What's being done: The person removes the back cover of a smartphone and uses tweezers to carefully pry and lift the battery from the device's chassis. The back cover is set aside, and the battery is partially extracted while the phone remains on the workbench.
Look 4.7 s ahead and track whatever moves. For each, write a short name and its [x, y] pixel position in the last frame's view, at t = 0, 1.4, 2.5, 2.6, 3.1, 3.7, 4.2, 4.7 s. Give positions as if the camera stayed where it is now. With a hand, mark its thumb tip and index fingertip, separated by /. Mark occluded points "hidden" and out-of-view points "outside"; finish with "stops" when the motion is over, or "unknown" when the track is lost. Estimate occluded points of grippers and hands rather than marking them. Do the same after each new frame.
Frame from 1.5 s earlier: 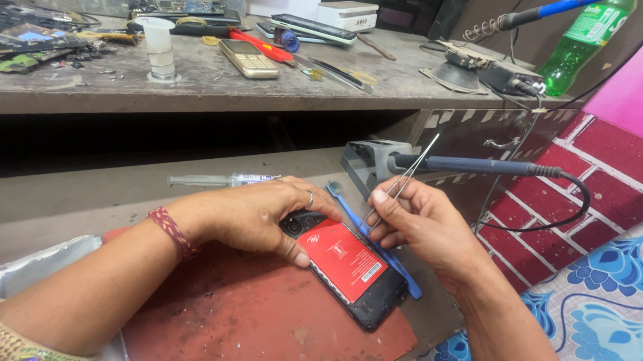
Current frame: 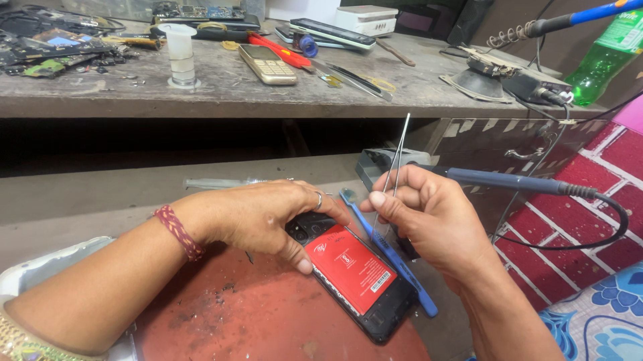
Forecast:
black smartphone with red battery: [352, 273] [350, 274] [348, 269] [347, 264] [342, 257] [341, 258] [347, 261] [331, 268]
metal tweezers: [394, 172] [402, 197] [413, 188] [414, 186] [418, 186] [423, 189] [415, 178] [409, 181]
left hand: [302, 278]/[354, 233] [300, 278]/[350, 230] [307, 279]/[356, 234] [298, 272]/[340, 229] [294, 271]/[341, 228] [297, 273]/[345, 227] [300, 275]/[344, 229] [271, 270]/[328, 223]
right hand: [375, 197]/[372, 194] [375, 207]/[387, 209] [392, 195]/[392, 203] [393, 195]/[392, 203] [388, 193]/[395, 210] [396, 198]/[394, 208] [389, 185]/[387, 197] [388, 184]/[385, 197]

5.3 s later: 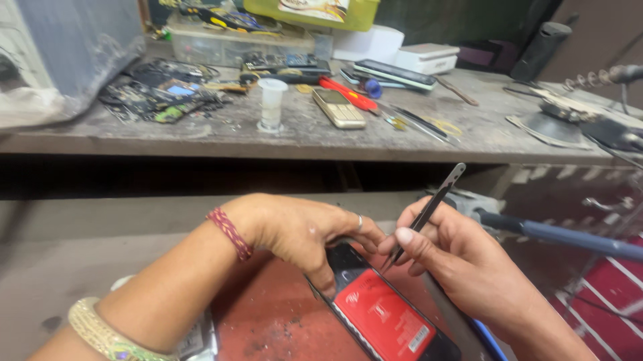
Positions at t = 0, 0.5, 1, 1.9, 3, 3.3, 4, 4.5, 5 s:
black smartphone with red battery: [382, 313] [362, 298] [359, 303] [369, 312] [369, 318] [372, 323] [367, 318] [369, 317] [362, 313]
metal tweezers: [424, 217] [378, 209] [384, 212] [385, 218] [397, 223] [395, 218] [391, 218] [382, 220] [365, 220]
left hand: [325, 300]/[388, 254] [321, 323]/[371, 261] [316, 327]/[367, 265] [321, 327]/[369, 269] [318, 327]/[367, 261] [316, 327]/[363, 264] [315, 325]/[365, 263] [313, 321]/[361, 260] [310, 305]/[348, 266]
right hand: [401, 230]/[398, 229] [370, 237]/[365, 227] [375, 239]/[371, 230] [372, 246]/[371, 239] [380, 247]/[382, 244] [376, 238]/[376, 239] [367, 240]/[372, 253] [361, 247]/[360, 252] [343, 261]/[340, 260]

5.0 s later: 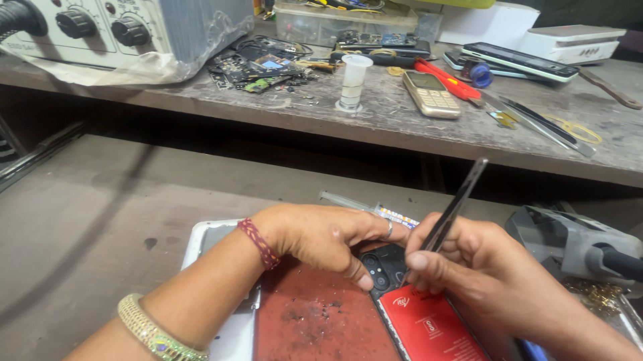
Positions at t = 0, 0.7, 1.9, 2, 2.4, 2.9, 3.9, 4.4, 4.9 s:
black smartphone with red battery: [422, 319] [426, 325] [431, 324] [434, 327] [430, 322] [418, 316] [439, 296] [435, 286] [400, 236]
metal tweezers: [446, 221] [403, 224] [516, 235] [523, 237] [482, 249] [446, 276] hidden hidden hidden
left hand: [366, 293]/[415, 266] [372, 295]/[404, 275] [377, 322]/[440, 270] [373, 328]/[441, 275] [364, 317]/[428, 276] [382, 273]/[428, 251] [395, 250]/[409, 242] [398, 242]/[402, 236] [369, 186]/[372, 193]
right hand: [410, 258]/[408, 257] [369, 259]/[386, 285] [486, 263]/[470, 263] [496, 260]/[477, 263] [462, 266]/[467, 275] [461, 299]/[458, 289] [439, 280]/[446, 284] [456, 254]/[463, 274] [452, 292]/[467, 266]

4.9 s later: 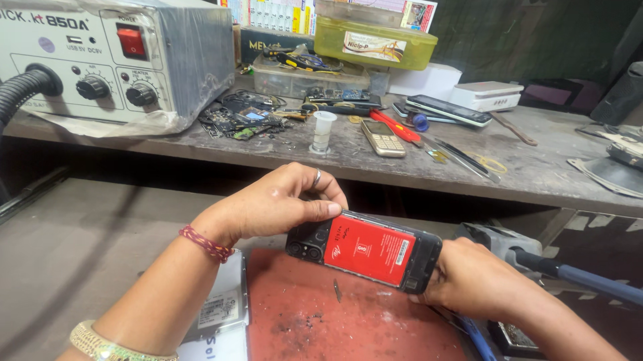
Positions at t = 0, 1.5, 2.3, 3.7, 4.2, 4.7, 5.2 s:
black smartphone with red battery: [364, 250] [370, 265] stops
metal tweezers: hidden [412, 203] [407, 206] [461, 210] [466, 214] [466, 217] [454, 225]
left hand: [337, 211]/[339, 217] [349, 230]/[349, 233] [350, 231]/[351, 238] [365, 228]/[350, 238] [364, 229]/[350, 237] [363, 230]/[349, 237] [359, 232]/[361, 234]
right hand: [411, 295]/[421, 274] [399, 226]/[395, 207] [395, 226]/[392, 210] [445, 231]/[441, 217] [447, 232]/[448, 221] [444, 234]/[443, 220] [428, 240]/[427, 223]

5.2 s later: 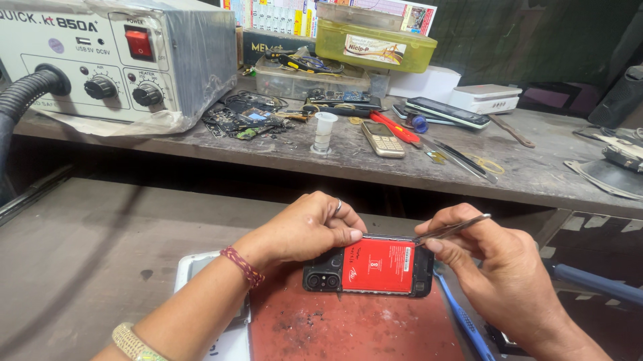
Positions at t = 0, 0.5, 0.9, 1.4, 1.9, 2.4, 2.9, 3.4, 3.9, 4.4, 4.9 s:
black smartphone with red battery: [370, 265] [371, 265] [374, 271] [384, 305] [384, 309] [380, 304] [370, 300] stops
metal tweezers: [453, 229] [464, 223] [459, 222] [434, 236] [441, 232] [447, 234] [440, 248] [442, 251] [449, 260] [445, 263] [411, 273]
left hand: [360, 235]/[362, 236] [360, 229]/[366, 233] [361, 232]/[368, 238] [371, 265]/[376, 260] [371, 300]/[376, 272] [354, 328]/[393, 263] [350, 329]/[386, 273] [358, 338]/[390, 285] stops
right hand: [428, 243]/[427, 227] [442, 231]/[437, 225] [442, 234]/[437, 225] [427, 255]/[425, 242] [433, 246]/[434, 239] [437, 245]/[436, 236] [434, 253]/[425, 253] [434, 257]/[430, 265] [437, 257]/[436, 267] [437, 264]/[436, 274] [400, 291]/[408, 298]

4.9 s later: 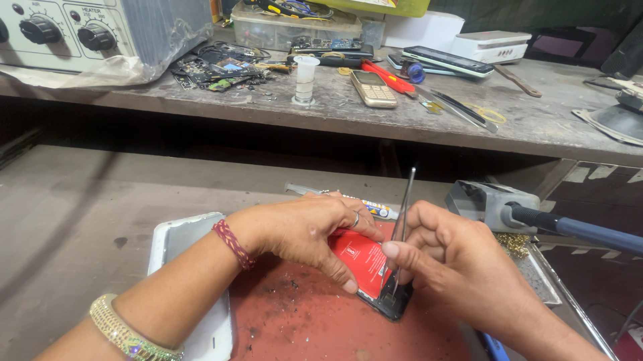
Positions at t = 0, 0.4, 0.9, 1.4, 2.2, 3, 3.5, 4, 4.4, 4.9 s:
black smartphone with red battery: [360, 261] [358, 261] [352, 260] [350, 258] [347, 255] [350, 257] [364, 263] [359, 257] stops
metal tweezers: [401, 228] [389, 229] [365, 230] [354, 239] [355, 244] [366, 247] [428, 221] [454, 211] [451, 210] [443, 210]
left hand: [344, 296]/[379, 244] [345, 298]/[377, 247] [343, 296]/[352, 253] [345, 298]/[357, 259] [343, 294]/[369, 243] [341, 295]/[359, 261] [367, 317]/[411, 258] [354, 302]/[396, 241] [352, 304]/[389, 250] [354, 307]/[391, 254]
right hand: [389, 247]/[398, 253] [375, 248]/[386, 249] [358, 255]/[360, 242] [351, 259]/[334, 233] [351, 268]/[348, 258] [368, 279]/[365, 276] [413, 234]/[416, 234] [442, 217]/[436, 217] [431, 214]/[435, 214] [426, 211]/[427, 213]

